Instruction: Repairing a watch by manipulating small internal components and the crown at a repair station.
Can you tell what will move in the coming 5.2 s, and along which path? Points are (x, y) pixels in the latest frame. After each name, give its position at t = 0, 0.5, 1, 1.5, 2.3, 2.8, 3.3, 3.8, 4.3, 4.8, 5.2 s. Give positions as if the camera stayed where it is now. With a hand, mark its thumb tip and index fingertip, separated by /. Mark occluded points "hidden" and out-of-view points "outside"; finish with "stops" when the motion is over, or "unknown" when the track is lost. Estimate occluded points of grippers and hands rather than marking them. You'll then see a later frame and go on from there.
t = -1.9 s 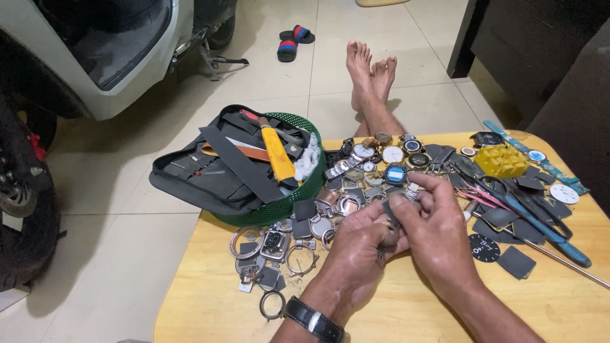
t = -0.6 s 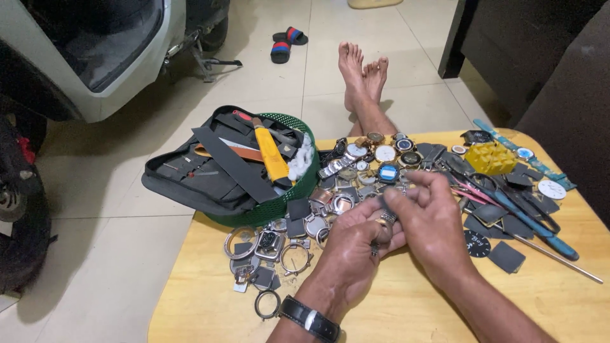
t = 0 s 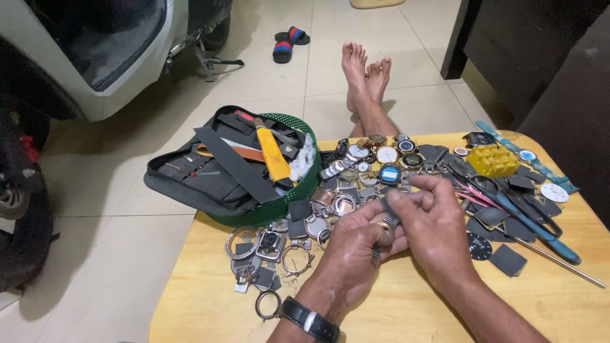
small dark gray sandpaper piece: (390, 204) (395, 199) (394, 202) (384, 217) (381, 211) (393, 196) (389, 200) (383, 211) (388, 200) (392, 206) (393, 200)
right hand: (396, 197)/(409, 181) (401, 196)/(409, 183) (398, 196)/(406, 182) (387, 207)/(402, 185) (383, 203)/(399, 179) (398, 188)/(409, 175) (394, 194)/(409, 179) (388, 201)/(405, 185) (395, 194)/(405, 178) (398, 197)/(408, 183) (399, 192)/(407, 181)

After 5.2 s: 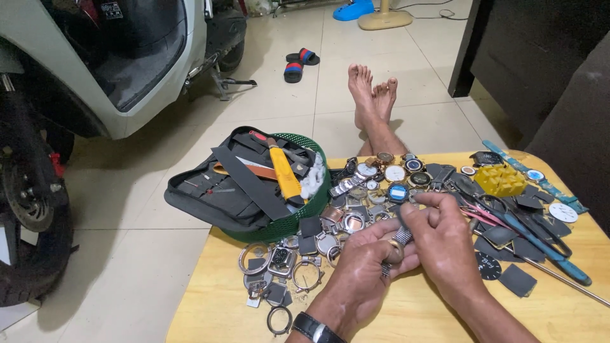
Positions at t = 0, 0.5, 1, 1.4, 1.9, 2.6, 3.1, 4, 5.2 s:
small dark gray sandpaper piece: (402, 217) (403, 218) (394, 230) (401, 221) (394, 223) (394, 224) (392, 230) (393, 225) (406, 210)
right hand: (408, 209)/(416, 198) (409, 212)/(419, 199) (397, 222)/(412, 201) (406, 212)/(414, 200) (401, 215)/(412, 198) (400, 215)/(414, 197) (395, 222)/(412, 199) (398, 217)/(413, 200) (408, 204)/(413, 196)

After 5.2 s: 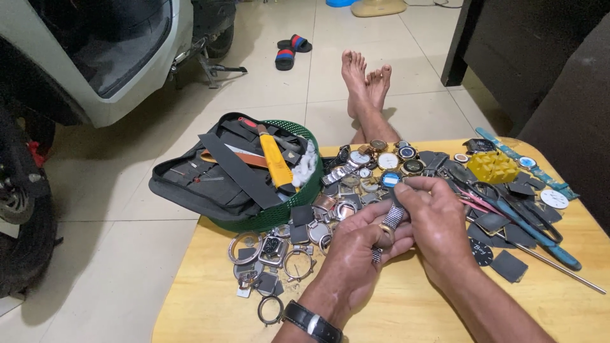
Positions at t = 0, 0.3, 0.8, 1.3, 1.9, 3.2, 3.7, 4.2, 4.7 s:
small dark gray sandpaper piece: (397, 197) (399, 197) (399, 202) (385, 214) (384, 213) (387, 210) (387, 214) (388, 211) (385, 216)
right hand: (400, 191)/(405, 183) (400, 190)/(408, 181) (400, 195)/(410, 181) (387, 203)/(402, 184) (386, 203)/(401, 183) (392, 199)/(397, 189) (391, 206)/(388, 194) (392, 206)/(403, 187) (387, 208)/(399, 185)

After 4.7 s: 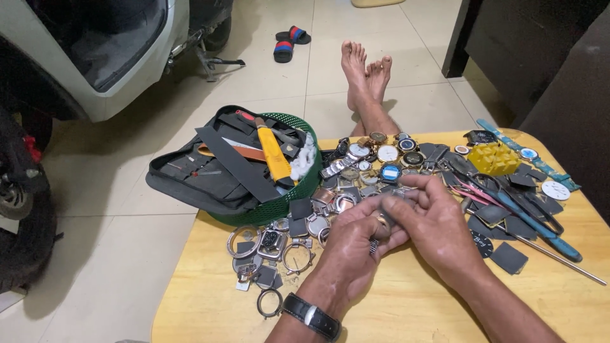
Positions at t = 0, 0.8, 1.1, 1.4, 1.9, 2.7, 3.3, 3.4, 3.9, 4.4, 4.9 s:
small dark gray sandpaper piece: (387, 211) (386, 205) (385, 211) (384, 208) (396, 193) (396, 196) (385, 210) (392, 199) (385, 210) (384, 217) (387, 201)
right hand: (389, 203)/(401, 180) (391, 197)/(405, 181) (392, 201)/(406, 184) (387, 200)/(406, 182) (401, 187)/(411, 176) (399, 189)/(411, 176) (389, 201)/(408, 178) (395, 192)/(409, 177) (390, 200)/(401, 179) (389, 209)/(402, 181) (392, 193)/(406, 178)

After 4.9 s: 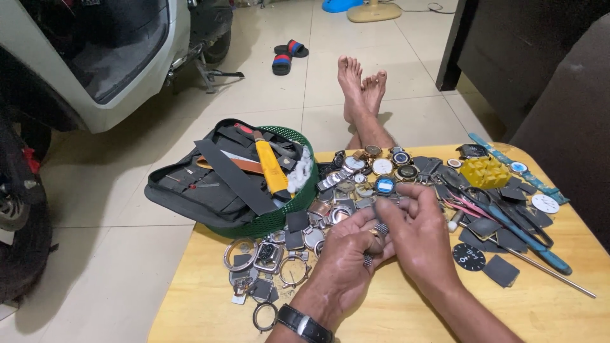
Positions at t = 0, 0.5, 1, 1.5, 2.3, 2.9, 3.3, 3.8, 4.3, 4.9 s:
small dark gray sandpaper piece: (379, 212) (385, 208) (390, 209) (386, 206) (377, 221) (385, 207) (377, 219) (391, 205) (385, 208) (380, 222)

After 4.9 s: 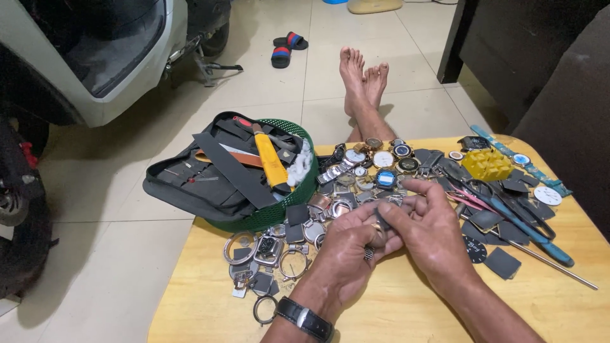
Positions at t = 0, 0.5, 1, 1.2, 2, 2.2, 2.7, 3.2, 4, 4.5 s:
small dark gray sandpaper piece: (382, 216) (381, 222) (387, 202) (383, 210) (383, 208) (385, 204) (382, 215) (392, 196) (381, 214) (390, 198)
right hand: (387, 210)/(405, 183) (385, 215)/(403, 187) (392, 195)/(404, 182) (388, 204)/(405, 186) (390, 201)/(402, 184) (390, 198)/(402, 182) (388, 208)/(402, 189) (396, 191)/(404, 185) (386, 205)/(400, 187) (395, 188)/(412, 181)

